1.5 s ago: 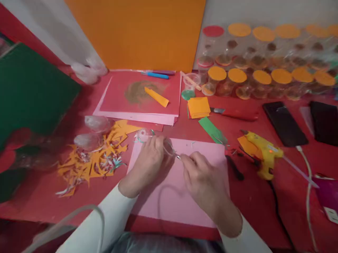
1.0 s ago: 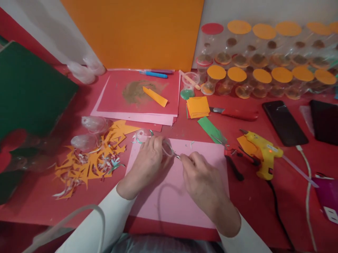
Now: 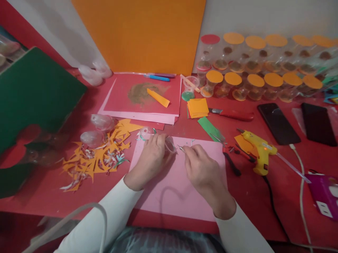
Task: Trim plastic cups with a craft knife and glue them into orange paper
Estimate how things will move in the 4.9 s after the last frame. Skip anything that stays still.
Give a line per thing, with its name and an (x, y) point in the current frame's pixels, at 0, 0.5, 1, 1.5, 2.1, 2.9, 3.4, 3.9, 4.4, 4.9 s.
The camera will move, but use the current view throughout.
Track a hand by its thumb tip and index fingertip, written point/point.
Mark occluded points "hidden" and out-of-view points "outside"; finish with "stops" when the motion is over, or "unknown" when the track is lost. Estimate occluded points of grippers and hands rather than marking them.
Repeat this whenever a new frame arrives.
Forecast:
small clear plastic cup: (169, 145) (177, 154) (180, 159) (180, 159) (178, 155) (174, 149) (168, 144) stops
slim craft knife: (182, 149) (191, 149) (189, 152) (190, 148) (192, 150) (198, 151) (185, 148) (179, 153) stops
left hand: (171, 149)/(169, 142) (177, 155)/(180, 143) (179, 160)/(184, 153) (185, 168)/(184, 150) (187, 164)/(183, 146) (181, 159)/(178, 134) (168, 148)/(168, 138) stops
right hand: (188, 154)/(182, 153) (181, 154)/(192, 161) (185, 153)/(194, 165) (182, 155)/(188, 163) (184, 154)/(191, 165) (186, 153)/(195, 165) (191, 154)/(183, 141) (188, 156)/(180, 152) stops

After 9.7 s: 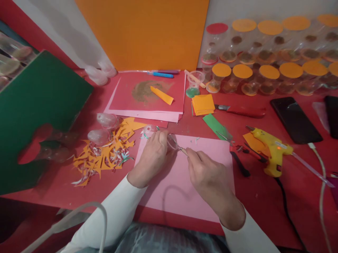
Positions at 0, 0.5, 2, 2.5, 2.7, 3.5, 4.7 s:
left hand: (170, 146)/(172, 139) (172, 146)/(172, 138) (171, 146)/(171, 141) (174, 147)/(172, 139) (175, 148)/(172, 143) (173, 148)/(171, 141) (172, 143)/(167, 130)

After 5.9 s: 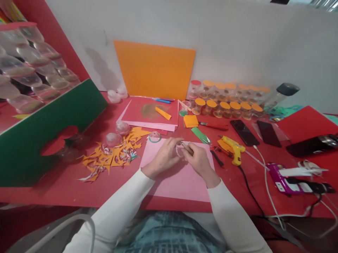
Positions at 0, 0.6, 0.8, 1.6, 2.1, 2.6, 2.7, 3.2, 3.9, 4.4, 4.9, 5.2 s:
small clear plastic cup: (180, 149) (179, 150) (179, 149) (177, 148) (173, 143) (175, 147) (175, 148) (174, 145) stops
slim craft knife: (189, 149) (188, 148) (188, 145) (189, 147) (195, 144) (188, 148) (189, 148) (193, 144) (191, 146) (191, 146) (194, 143) (185, 148)
left hand: (180, 153)/(183, 142) (183, 156)/(184, 145) (181, 156)/(183, 143) (186, 157)/(184, 144) (180, 147)/(176, 136) (182, 153)/(178, 140) (184, 154)/(178, 141) (183, 151)/(176, 140) (183, 151)/(176, 140) (183, 150)/(176, 140) (181, 146)/(177, 136) (181, 150)/(180, 139)
right hand: (182, 148)/(191, 155) (183, 149)/(186, 155) (183, 147)/(187, 155) (182, 146)/(192, 156) (186, 144)/(187, 149) (184, 151)/(188, 156) (184, 151)/(188, 155) (184, 147)/(187, 153) (184, 147)/(187, 153) (184, 145)/(185, 150) (186, 143)/(185, 148) (179, 148)/(188, 155)

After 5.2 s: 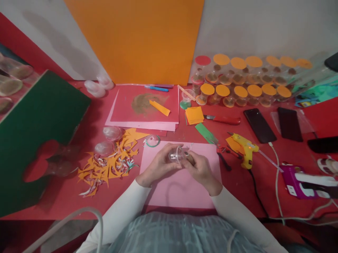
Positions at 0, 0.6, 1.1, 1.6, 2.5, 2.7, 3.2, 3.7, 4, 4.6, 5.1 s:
slim craft knife: (189, 157) (191, 160) (194, 157) (189, 156) (193, 161) (194, 162) (194, 158) (190, 160) (189, 164) (190, 158) (188, 163)
left hand: (184, 167)/(183, 148) (184, 172)/(183, 156) (181, 169)/(184, 156) (188, 172)/(180, 152) (182, 171)/(182, 158) (179, 173)/(183, 160) (180, 165)/(181, 151) (185, 166)/(179, 150) (180, 158)/(182, 157) (176, 159)/(177, 153) (178, 163)/(182, 153)
right hand: (181, 159)/(193, 166) (182, 160)/(195, 168) (181, 159)/(192, 172) (180, 159)/(189, 167) (182, 160)/(186, 171) (182, 162)/(185, 173) (182, 158)/(190, 171) (179, 160)/(187, 171) (177, 165)/(184, 176) (180, 164)/(188, 171) (176, 167)/(191, 171)

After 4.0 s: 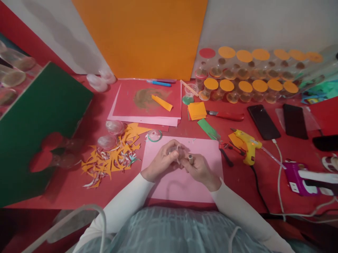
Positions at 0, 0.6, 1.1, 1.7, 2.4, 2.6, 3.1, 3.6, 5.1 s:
slim craft knife: (191, 159) (192, 153) (189, 157) (195, 157) (189, 154) (190, 153) (194, 156) (194, 154) (198, 148)
left hand: (181, 151)/(184, 151) (178, 152)/(179, 147) (180, 156)/(183, 147) (179, 164)/(184, 149) (184, 174)/(181, 147) (187, 176)/(182, 147) (180, 169)/(183, 148) (175, 163)/(183, 148) (176, 162)/(184, 147)
right hand: (179, 159)/(185, 170) (181, 158)/(189, 165) (177, 161)/(193, 166) (182, 162)/(197, 167) (180, 159)/(191, 165) (181, 155)/(192, 165) (182, 156)/(194, 169) (180, 155)/(189, 170) (189, 148)/(187, 161)

